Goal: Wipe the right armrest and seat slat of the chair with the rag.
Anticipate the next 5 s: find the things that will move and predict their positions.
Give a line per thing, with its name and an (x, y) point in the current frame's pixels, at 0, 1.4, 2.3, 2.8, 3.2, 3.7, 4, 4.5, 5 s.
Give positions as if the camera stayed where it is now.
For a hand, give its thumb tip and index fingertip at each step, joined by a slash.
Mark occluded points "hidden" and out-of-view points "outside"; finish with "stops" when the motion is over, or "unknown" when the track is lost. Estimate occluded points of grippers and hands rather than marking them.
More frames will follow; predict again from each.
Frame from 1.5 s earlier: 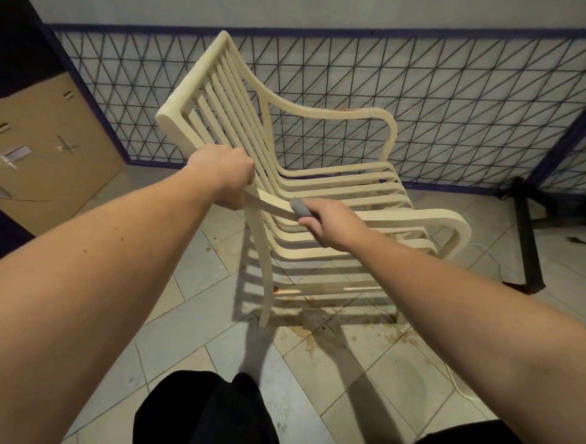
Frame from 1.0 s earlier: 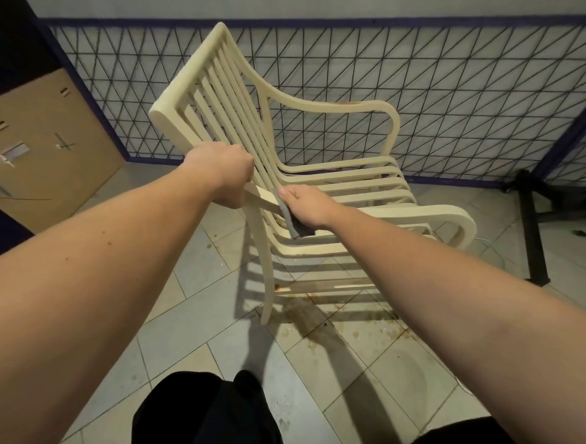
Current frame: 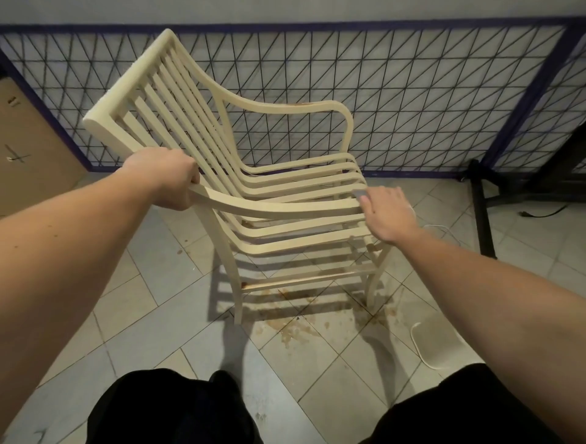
gray rag: (362, 195) (180, 185) (182, 194) (121, 143) (185, 190) (139, 173) (232, 214) (174, 186) (271, 215)
left hand: (189, 195)/(186, 192) (118, 159)/(135, 150) (120, 154)/(142, 159) (104, 175)/(121, 163) (76, 134)/(118, 139) (64, 119)/(127, 141) (121, 141)/(126, 136) stops
right hand: (364, 193)/(363, 204) (175, 184)/(165, 159) (181, 184)/(168, 166) (145, 136)/(116, 125) (200, 207)/(185, 180) (137, 169)/(136, 145) (237, 214)/(221, 196) (155, 155)/(140, 158) (269, 217)/(267, 206)

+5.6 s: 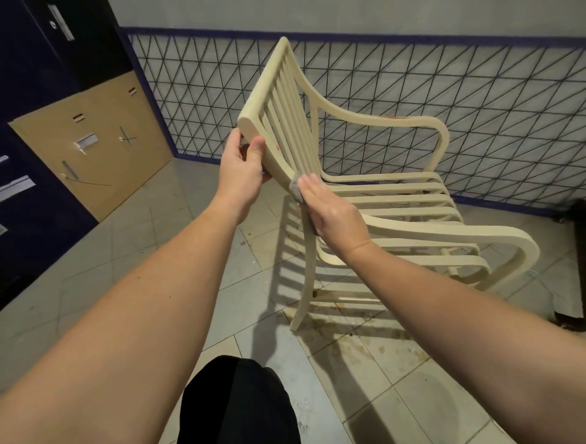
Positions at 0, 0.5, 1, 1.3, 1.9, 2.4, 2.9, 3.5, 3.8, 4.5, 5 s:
gray rag: (298, 190) (337, 237) (353, 209) (327, 197) (416, 225) (370, 232) (504, 226) (340, 224) (384, 240) (514, 229) (375, 222)
left hand: (259, 136)/(261, 126) (260, 138)/(263, 131) (287, 168)/(283, 166) (289, 173)/(293, 179) (291, 175)/(289, 179) (289, 176)/(290, 179) (288, 177)/(290, 177) (290, 175)/(290, 182) (292, 177)/(291, 184) (292, 178)/(292, 184) (306, 186)/(305, 190)
right hand: (314, 207)/(303, 180) (329, 262)/(301, 250) (363, 204)/(353, 186) (332, 207)/(326, 187) (430, 237)/(416, 217) (374, 250)/(363, 245) (508, 231)/(503, 220) (324, 182)/(316, 198) (366, 204)/(371, 223) (531, 222)/(511, 228) (383, 229)/(375, 213)

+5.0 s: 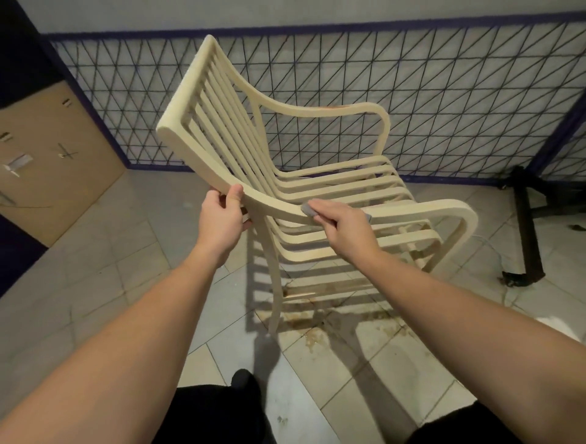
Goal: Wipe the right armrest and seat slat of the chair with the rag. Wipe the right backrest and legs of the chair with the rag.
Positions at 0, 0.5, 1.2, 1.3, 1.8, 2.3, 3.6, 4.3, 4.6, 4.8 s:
gray rag: (311, 211) (297, 206) (430, 201) (419, 199) (361, 204) (413, 195) (411, 309) (382, 284) (383, 270) (378, 275)
left hand: (233, 184)/(235, 188) (236, 183)/(239, 187) (257, 193)/(254, 197) (251, 188)/(248, 192) (297, 193)/(284, 186) (311, 207)/(316, 201) (327, 287)/(332, 272) (323, 277)/(322, 273) (320, 279)/(321, 276) (315, 280)/(321, 277)
right hand: (320, 217)/(310, 202) (305, 215)/(293, 198) (433, 202)/(429, 192) (425, 200)/(421, 191) (367, 212)/(357, 197) (418, 196)/(414, 191) (408, 291)/(406, 299) (395, 291)/(382, 276) (392, 283)/(380, 271) (385, 284)/(378, 268)

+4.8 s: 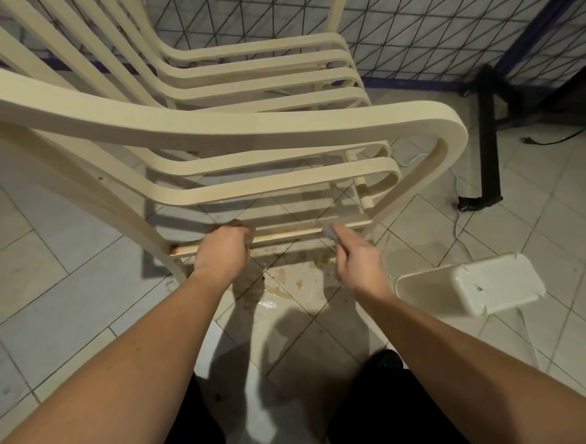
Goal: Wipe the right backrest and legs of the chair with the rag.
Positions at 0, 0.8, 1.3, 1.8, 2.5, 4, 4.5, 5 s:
gray rag: (331, 232) (334, 211) (326, 225) (335, 224) (287, 225) (246, 242) (356, 247) (280, 267)
left hand: (242, 245)/(250, 238) (247, 247)/(252, 237) (250, 248)/(253, 231) (253, 250)/(254, 227) (204, 252)/(206, 251) (211, 252)/(208, 251) (230, 257)/(232, 249) (236, 270)/(241, 247)
right hand: (341, 243)/(331, 221) (347, 220)/(330, 207) (355, 241)/(333, 219) (347, 231)/(337, 214) (295, 230)/(286, 222) (270, 254)/(244, 236) (373, 236)/(377, 228) (298, 253)/(301, 250)

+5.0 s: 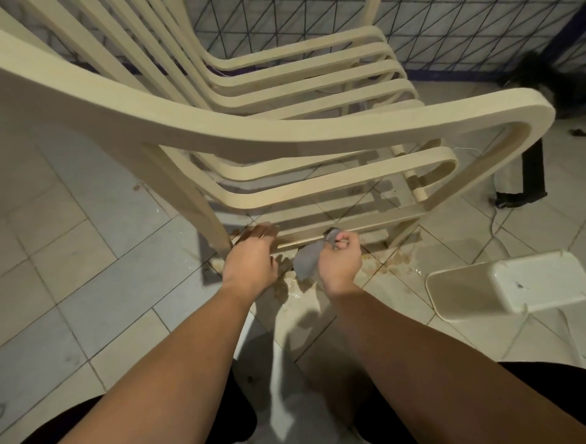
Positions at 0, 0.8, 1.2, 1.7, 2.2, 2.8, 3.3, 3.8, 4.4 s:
gray rag: (313, 256) (332, 222) (283, 235) (271, 238) (257, 241) (244, 243) (264, 242) (272, 248) (220, 258)
left hand: (273, 257)/(277, 236) (224, 254)/(220, 241) (227, 252)/(225, 245) (229, 252)/(225, 248) (225, 255)/(223, 242) (225, 255)/(221, 248) (225, 254)/(221, 247) (225, 255)/(222, 248) (213, 267)/(224, 255)
right hand: (331, 243)/(334, 240) (341, 217)/(338, 206) (307, 253)/(278, 236) (288, 244)/(264, 236) (271, 243)/(251, 235) (256, 244)/(237, 239) (278, 247)/(255, 236) (303, 258)/(267, 248) (222, 228)/(220, 211)

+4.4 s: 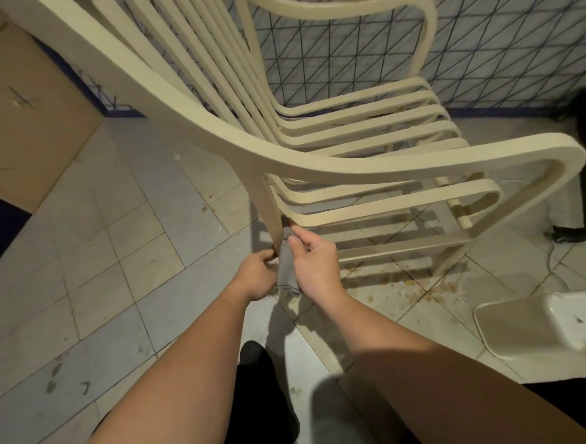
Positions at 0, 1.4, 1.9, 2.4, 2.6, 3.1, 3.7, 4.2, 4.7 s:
gray rag: (287, 264) (321, 253) (287, 215) (261, 221) (269, 237) (266, 237) (277, 265) (285, 275) (350, 248)
left hand: (278, 273)/(288, 263) (298, 252)/(306, 256) (245, 226)/(262, 222) (245, 212)/(270, 221) (213, 171)/(226, 162) (237, 156)/(239, 150) (236, 158)/(240, 156) (233, 155)/(235, 150) (243, 168)/(242, 166)
right hand: (292, 239)/(290, 226) (324, 254)/(323, 246) (276, 215)/(284, 196) (263, 210)/(273, 184) (271, 226)/(273, 210) (269, 221)/(273, 210) (276, 254)/(278, 252) (285, 265)/(289, 256) (343, 254)/(340, 235)

